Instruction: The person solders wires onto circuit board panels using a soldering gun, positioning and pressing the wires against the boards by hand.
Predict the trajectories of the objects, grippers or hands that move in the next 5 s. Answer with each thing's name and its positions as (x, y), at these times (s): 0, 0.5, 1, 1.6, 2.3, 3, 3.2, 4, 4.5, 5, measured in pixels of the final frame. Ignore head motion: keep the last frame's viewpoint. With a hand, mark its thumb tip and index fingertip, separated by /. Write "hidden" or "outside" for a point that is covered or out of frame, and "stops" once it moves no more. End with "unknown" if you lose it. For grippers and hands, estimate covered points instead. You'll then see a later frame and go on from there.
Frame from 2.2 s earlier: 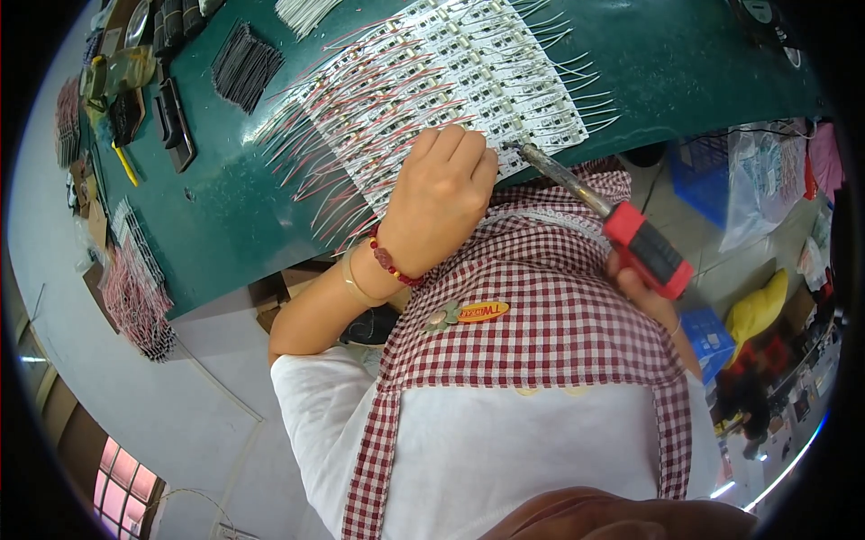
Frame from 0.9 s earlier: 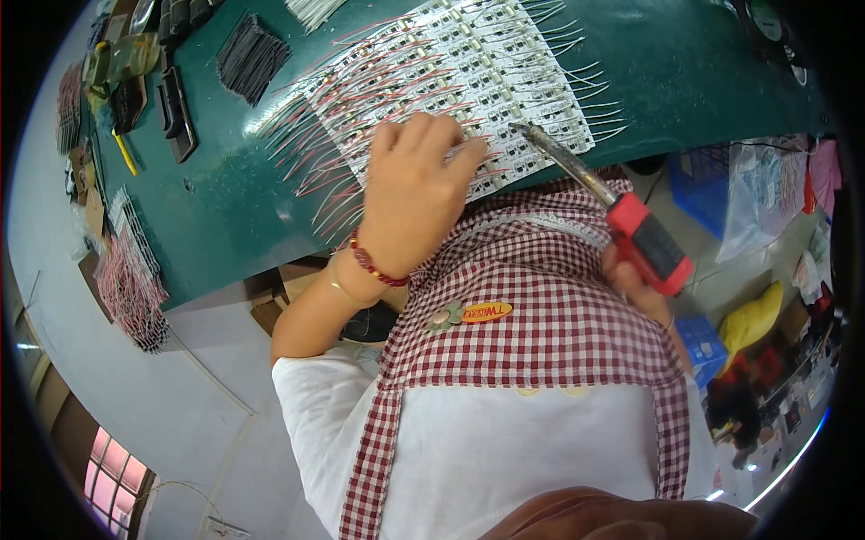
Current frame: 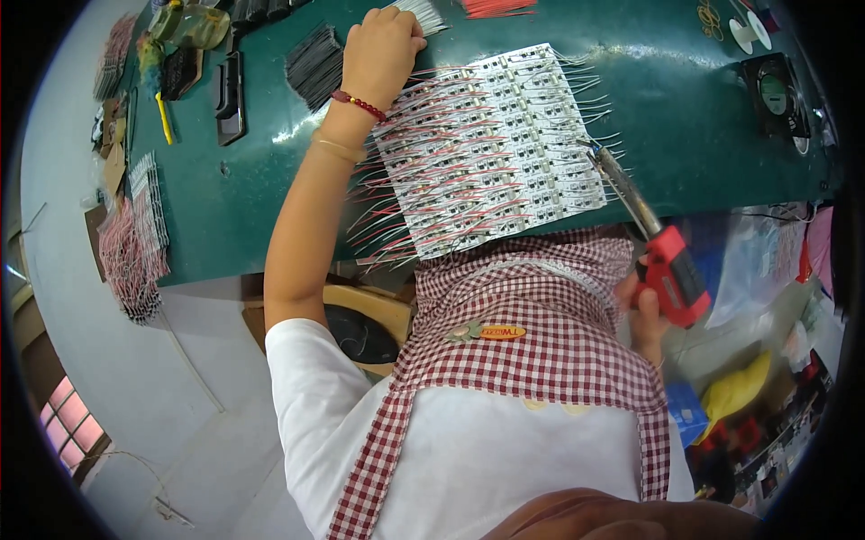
red soldering gun: (665, 250) (665, 251) (642, 282) (619, 289) (635, 290) (679, 257) (680, 248) (690, 241) (700, 233) (700, 185)
small bunch of black wires: hidden hidden hidden hidden hidden hidden hidden (315, 70) (366, 51) (451, 77)
left hand: (419, 39)/(412, 37) (419, 36)/(421, 29) (504, 224)/(527, 213) (504, 232)/(525, 216) (506, 231)/(524, 213) (337, 77)/(330, 73) (340, 74)/(331, 75) (321, 67)/(322, 63) (375, 58)/(378, 53) (433, 77)/(439, 66)
right hand: (644, 291)/(643, 250) (643, 294)/(641, 254) (628, 322)/(621, 300) (601, 325)/(606, 316) (610, 324)/(612, 317) (660, 301)/(656, 259) (663, 292)/(658, 252) (672, 284)/(665, 245) (680, 280)/(671, 235) (689, 243)/(668, 199)

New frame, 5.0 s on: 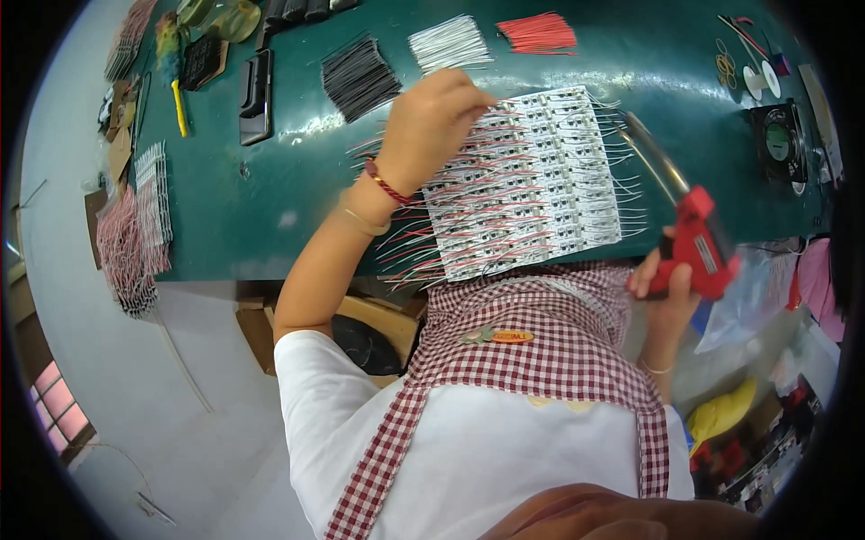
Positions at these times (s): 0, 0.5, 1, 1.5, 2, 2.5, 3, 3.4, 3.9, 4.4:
red soldering gun: (695, 216) (632, 175) (623, 193) (630, 197) (647, 204) (634, 203) (639, 206) (646, 224) (632, 224) (639, 226)
small bunch of black wires: (492, 107) (529, 111) (536, 122) (541, 127) (543, 129) (539, 128) (540, 127) (546, 138) (549, 146) (548, 144)
left hand: (475, 104)/(483, 96) (504, 127)/(514, 121) (503, 133)/(528, 126) (508, 137)/(532, 129) (514, 140)/(535, 133) (507, 140)/(532, 133) (511, 142)/(535, 134) (517, 151)/(541, 144) (523, 160)/(541, 150) (523, 160)/(540, 149)
right hand: (683, 264)/(667, 227) (627, 224)/(624, 232) (611, 246)/(617, 241) (615, 251)/(623, 241) (631, 253)/(628, 259) (623, 252)/(619, 261) (624, 254)/(620, 262) (641, 270)/(628, 242) (624, 268)/(616, 249) (627, 273)/(620, 247)

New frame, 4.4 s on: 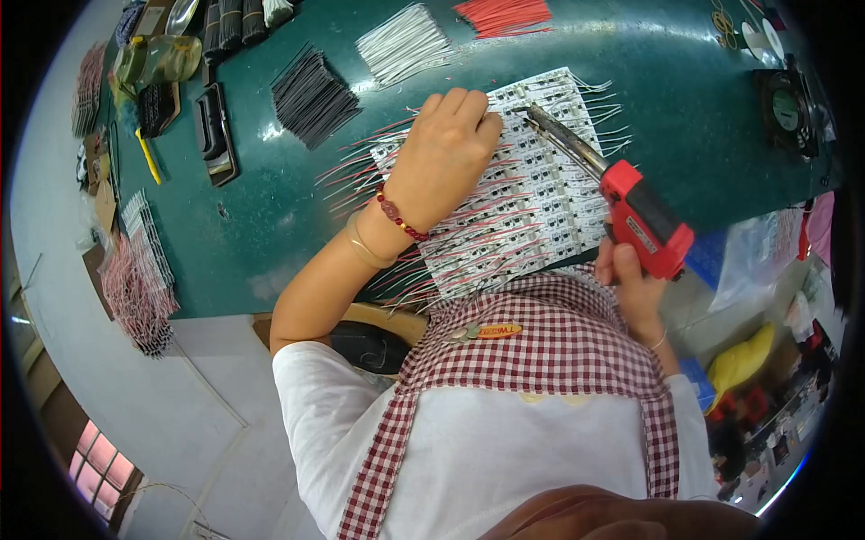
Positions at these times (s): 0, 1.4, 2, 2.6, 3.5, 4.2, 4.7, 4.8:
red soldering gun: (624, 188) (619, 204) (624, 222) (610, 216) (624, 212) (618, 227) (611, 229) (619, 231)
small bunch of black wires: (503, 113) (508, 127) (510, 143) (509, 143) (506, 137) (504, 151) stops
left hand: (477, 138)/(495, 121) (486, 154)/(492, 141) (489, 170)/(496, 153) (490, 169)/(493, 154) (482, 161)/(497, 148) (483, 178)/(495, 161) (491, 178)/(491, 167) (491, 177)/(491, 168)
right hand: (616, 245)/(607, 214) (605, 256)/(601, 268) (615, 270)/(610, 282) (599, 266)/(597, 253) (611, 263)/(605, 274) (610, 275)/(603, 285) (596, 280)/(591, 263) (603, 277)/(596, 265)

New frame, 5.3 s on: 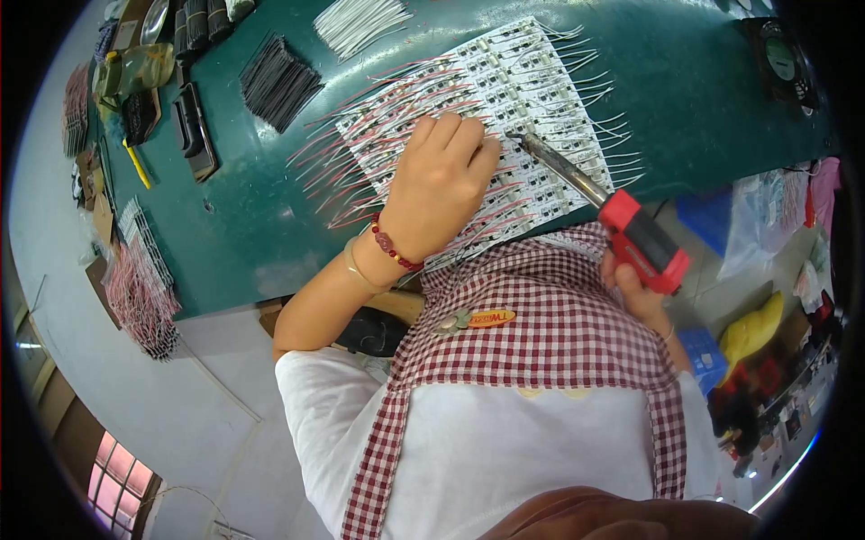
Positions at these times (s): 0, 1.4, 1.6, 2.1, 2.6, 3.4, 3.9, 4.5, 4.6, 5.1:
red soldering gun: (622, 215) (617, 225) (622, 227) (616, 225) (627, 229) (619, 233) (627, 245) (626, 247) stops
small bunch of black wires: (501, 138) (508, 149) (505, 146) (508, 148) (504, 146) (510, 160) (514, 171) (515, 171) (514, 172) (520, 182)
left hand: (478, 160)/(496, 147) (484, 164)/(500, 153) (483, 161)/(499, 153) (485, 167)/(502, 154) (480, 164)/(496, 152) (488, 181)/(506, 165) (493, 190)/(511, 177) (494, 194)/(507, 178) (493, 194)/(505, 178) (500, 206)/(508, 187)
right hand: (608, 268)/(601, 264) (604, 275)/(601, 270) (603, 277)/(602, 273) (600, 274)/(600, 267) (610, 280)/(608, 276) (606, 282)/(604, 273) (613, 288)/(609, 273) (608, 287)/(610, 276) (614, 289)/(611, 278) (615, 293)/(615, 280)

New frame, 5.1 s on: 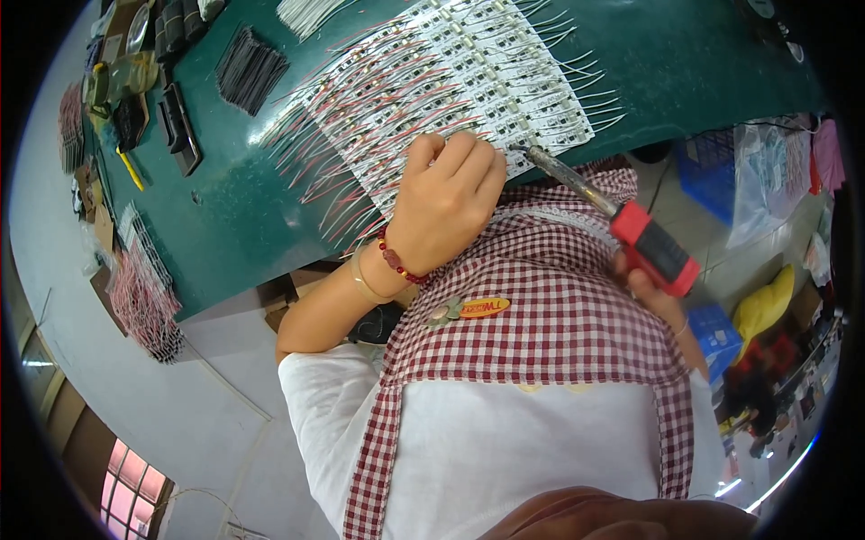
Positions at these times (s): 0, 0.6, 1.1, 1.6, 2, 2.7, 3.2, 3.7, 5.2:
red soldering gun: (632, 225) (626, 233) (640, 225) (677, 199) (678, 195) (672, 192) (671, 194) (670, 196) (627, 237)
left hand: (487, 180)/(494, 159) (486, 180)/(499, 163) (487, 183)/(497, 164) (271, 80)/(265, 78) (275, 76)/(269, 77) (272, 74)/(266, 74) (273, 75)/(267, 74) (263, 72)/(259, 72) (485, 198)/(502, 176)
right hand: (621, 271)/(620, 257) (613, 271)/(617, 260) (627, 276)/(621, 258) (668, 257)/(646, 200) (668, 254)/(647, 197) (659, 252)/(645, 199) (657, 252)/(644, 200) (659, 254)/(644, 198) (618, 276)/(618, 266)

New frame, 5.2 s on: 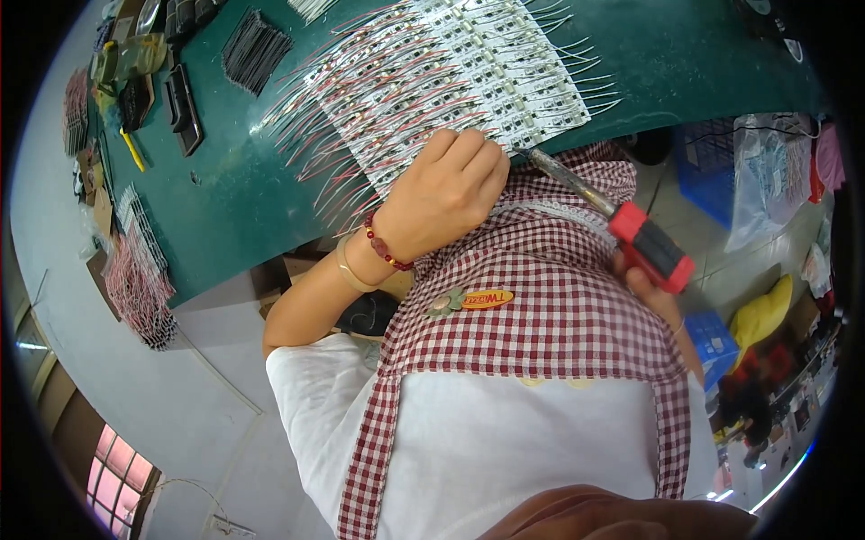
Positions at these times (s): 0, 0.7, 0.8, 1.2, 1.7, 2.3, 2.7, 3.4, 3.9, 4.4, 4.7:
red soldering gun: (630, 227) (783, 215) (810, 220) hidden hidden (641, 39) (645, 53) stops
left hand: (484, 179)/(502, 156) (475, 191)/(495, 164) (471, 196)/(491, 167) (461, 198)/(486, 159) (430, 185)/(473, 141) (454, 75)/(450, 33) outside outside (420, 2)/(406, 5) (467, 3)/outside outside
right hand: (620, 266)/(620, 258) (769, 261)/(750, 199) (796, 255)/(783, 199) unknown

